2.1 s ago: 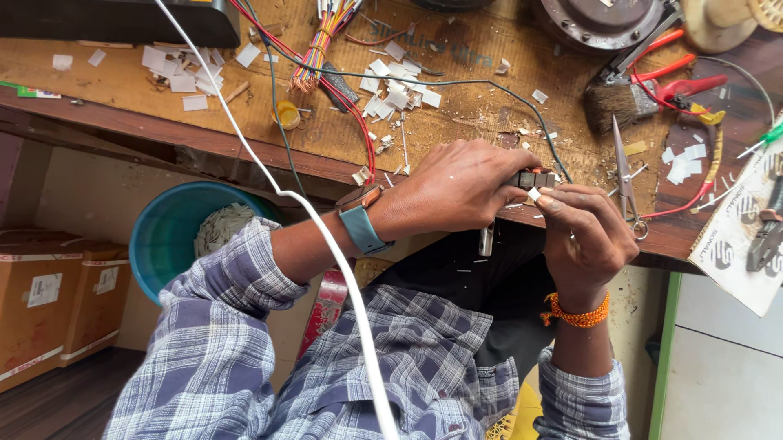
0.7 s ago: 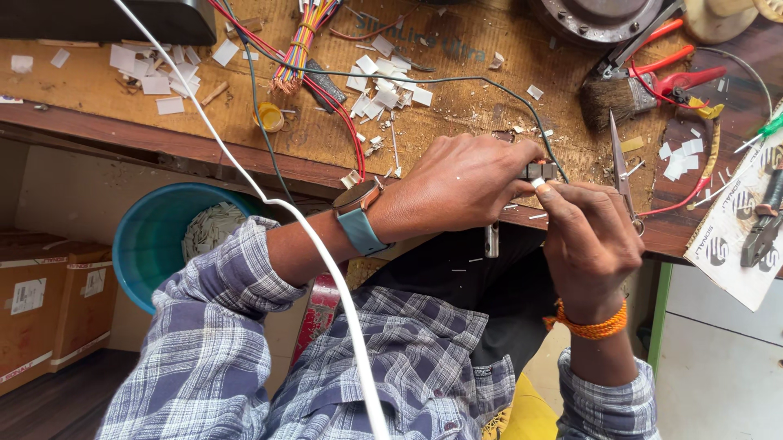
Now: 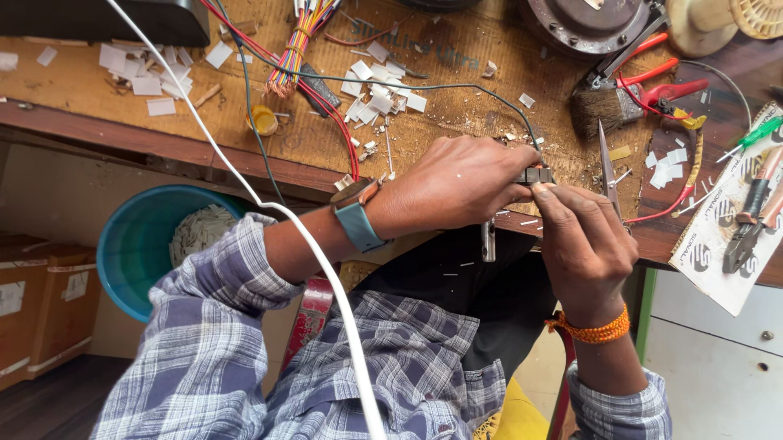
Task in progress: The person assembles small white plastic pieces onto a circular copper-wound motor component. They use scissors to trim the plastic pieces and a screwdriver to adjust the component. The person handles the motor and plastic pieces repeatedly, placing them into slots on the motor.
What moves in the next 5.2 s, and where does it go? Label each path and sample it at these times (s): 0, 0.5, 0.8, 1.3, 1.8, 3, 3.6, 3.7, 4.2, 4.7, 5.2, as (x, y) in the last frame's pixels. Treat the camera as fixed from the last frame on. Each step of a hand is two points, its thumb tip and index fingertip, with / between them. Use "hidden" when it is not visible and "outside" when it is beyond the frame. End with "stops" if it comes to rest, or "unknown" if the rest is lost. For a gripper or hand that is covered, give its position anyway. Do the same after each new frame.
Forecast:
copper-wound motor stator with shaft: (520, 178) (527, 174) (504, 191) (482, 201) (469, 220) (472, 213) (503, 141) (512, 153) stops
small white plastic piece: (536, 185) (521, 196) (512, 203) (496, 212) (487, 231) hidden hidden hidden hidden hidden hidden
left hand: (531, 196)/(521, 166) (520, 188)/(523, 162) (498, 211)/(516, 179) (491, 225)/(486, 176) (488, 238)/(476, 197) (476, 229)/(487, 193) (514, 166)/(539, 122) (509, 181)/(534, 119) (375, 103)/(365, 92) (386, 93)/(374, 86) (403, 113)/(405, 101)
right hand: (548, 195)/(544, 184) (551, 189)/(546, 175) (514, 198)/(546, 184) (493, 210)/(515, 183) (482, 230)/(505, 200) (491, 227)/(514, 194) (631, 272)/(623, 264) (622, 283)/(613, 275) (591, 268)/(584, 261) (572, 212)/(569, 204) (482, 220)/(476, 203)

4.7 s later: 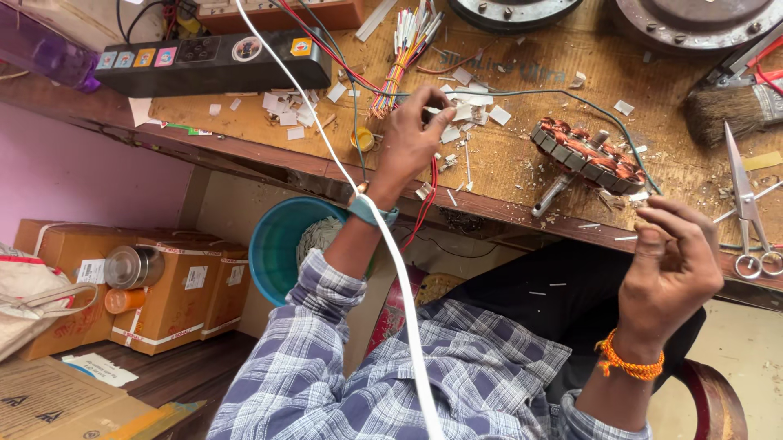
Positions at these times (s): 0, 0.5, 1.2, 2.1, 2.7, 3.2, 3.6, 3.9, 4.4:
metal scissors: (745, 203) (745, 203) (745, 203) (730, 252) (543, 276) (525, 264) (521, 265) (523, 264) (625, 261)
small white plastic piece: hidden (474, 120) (496, 209) (494, 192) (537, 232) (521, 224) (514, 225) (507, 214) (524, 255)
left hand: (456, 112)/(445, 108) (466, 127)/(466, 116) (498, 216)/(495, 201) (485, 190)/(494, 176) (532, 225)/(534, 221) (518, 215)/(520, 213) (509, 215)/(511, 217) (503, 204)/(511, 203) (522, 256)/(528, 239)
right hand: (647, 215)/(647, 208) (541, 223)/(536, 208) (506, 215)/(509, 206) (719, 303)/(773, 278) (516, 341)/(501, 296) (505, 329)/(497, 295) (503, 329)/(499, 306) (502, 322)/(504, 312) (534, 260)/(552, 244)

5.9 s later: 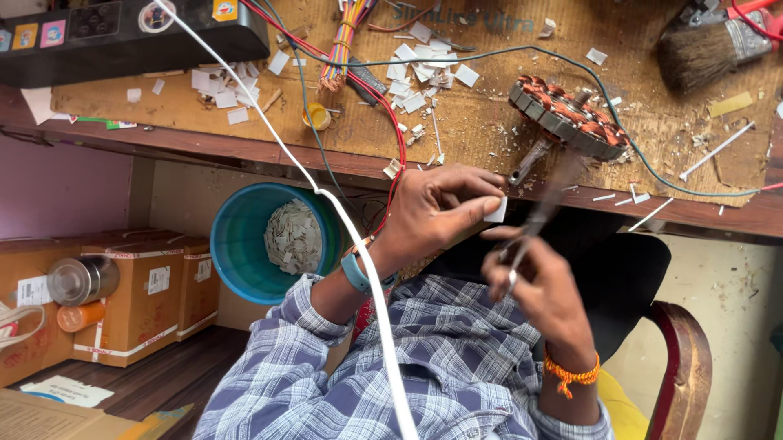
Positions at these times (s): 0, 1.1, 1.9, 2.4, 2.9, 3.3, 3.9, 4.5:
metal scissors: (536, 222) (478, 234) (498, 223) (476, 233) (475, 235) (473, 235) (476, 236) (735, 251)
small white plastic piece: (495, 210) (465, 190) (472, 178) (473, 183) (472, 187) stops
left hand: (489, 206)/(495, 196) (463, 178)/(463, 181) (460, 176)/(467, 159) (460, 183)/(465, 179) (463, 184)/(467, 183) (463, 188)/(467, 187) (467, 187)/(469, 187) (461, 192)/(473, 177)
right hand: (489, 276)/(485, 241) (472, 306)/(467, 273) (468, 305)/(465, 256) (459, 303)/(458, 270) (455, 307)/(457, 265) (455, 308)/(458, 271) (459, 307)/(464, 280) (681, 286)/(685, 260)

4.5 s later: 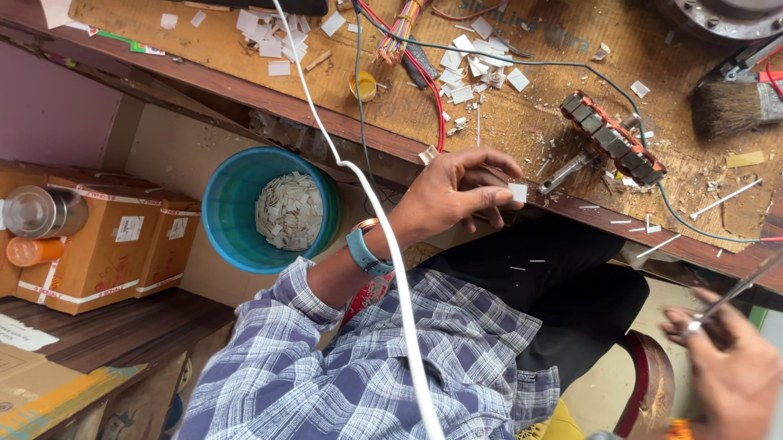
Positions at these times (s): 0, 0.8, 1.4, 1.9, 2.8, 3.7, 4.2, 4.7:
metal scissors: (734, 293) (774, 184) stops
small white plastic piece: (517, 193) (531, 228) (544, 227) (536, 209) hidden hidden (566, 224) (555, 203)
left hand: (504, 192)/(515, 180) (520, 224)/(521, 219) (533, 226)/(534, 225) (534, 208)/(529, 204) (551, 218)/(569, 208) (542, 236)/(544, 232) (561, 226)/(560, 219) (553, 210)/(555, 202)
right hand: (672, 319)/(679, 296) (534, 232)/(544, 214) (549, 229)/(559, 225) (544, 206)/(544, 201) (560, 213)/(573, 207) (548, 233)/(569, 237) (566, 227)/(583, 220) (558, 202)/(556, 201)

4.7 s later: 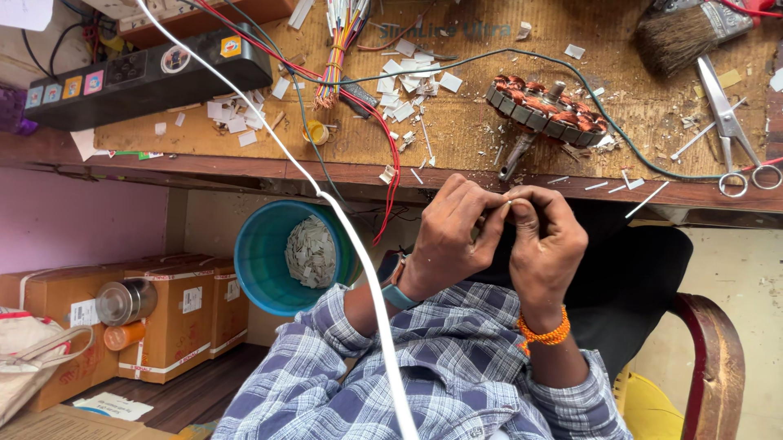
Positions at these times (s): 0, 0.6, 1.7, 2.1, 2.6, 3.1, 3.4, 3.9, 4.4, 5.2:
copper-wound motor stator with shaft: (547, 111) (547, 111) (547, 111) (547, 111) (547, 111) (547, 111) (547, 111) (554, 118) (547, 104) (532, 103)
small white plastic piece: (508, 199) (513, 195) (523, 208) (518, 221) (517, 219) (519, 245) (505, 242) (617, 202) (552, 150) (549, 145)
left hand: (504, 207)/(499, 201) (503, 200)/(500, 189) (511, 223)/(516, 194) (506, 219)/(512, 206) (509, 224)/(512, 202) (513, 251)/(519, 232) (498, 243)/(494, 233) (549, 129)/(611, 101) (542, 124)/(562, 30) (526, 123)/(551, 55)
right hand: (514, 196)/(515, 195) (513, 194)/(514, 187) (538, 208)/(538, 195) (517, 224)/(530, 216) (525, 225)/(525, 219) (531, 243)/(528, 240) (514, 239)/(511, 239) (619, 204)/(622, 198) (554, 149)/(557, 150) (553, 136)/(566, 136)

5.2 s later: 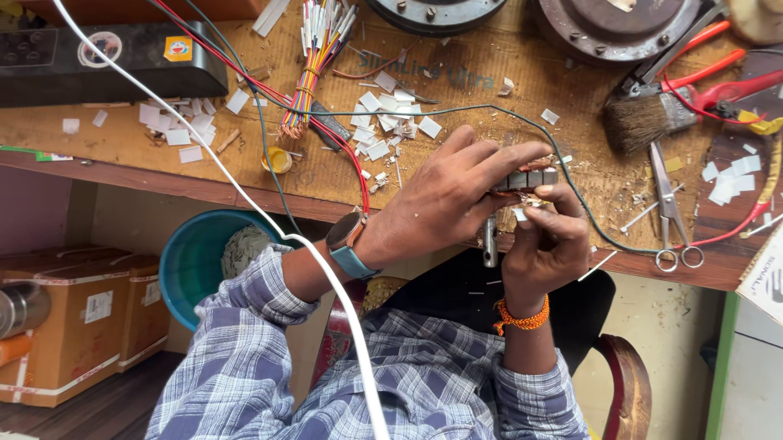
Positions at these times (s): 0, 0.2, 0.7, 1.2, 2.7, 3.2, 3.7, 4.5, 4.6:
copper-wound motor stator with shaft: (514, 180) (509, 171) (518, 175) (505, 174) (499, 172) (500, 193) (492, 207) (503, 200) (501, 199)
small white plastic piece: (520, 215) (513, 214) (551, 174) (536, 174) (523, 175) (516, 190) (498, 216) (518, 201) (516, 199)
left hand: (505, 196)/(541, 143) (507, 190)/(545, 146) (516, 177)/(543, 144) (514, 181)/(537, 145) (521, 183)/(518, 148) (508, 206)/(529, 160) (485, 223)/(496, 184) (508, 204)/(514, 166) (508, 212)/(516, 162)
right hand: (526, 208)/(537, 209) (516, 210)/(528, 209) (559, 172)/(570, 174) (544, 174)/(550, 173) (531, 183)/(534, 183) (528, 199)/(522, 194) (500, 224)/(514, 178) (509, 208)/(535, 162) (506, 207)/(531, 164)

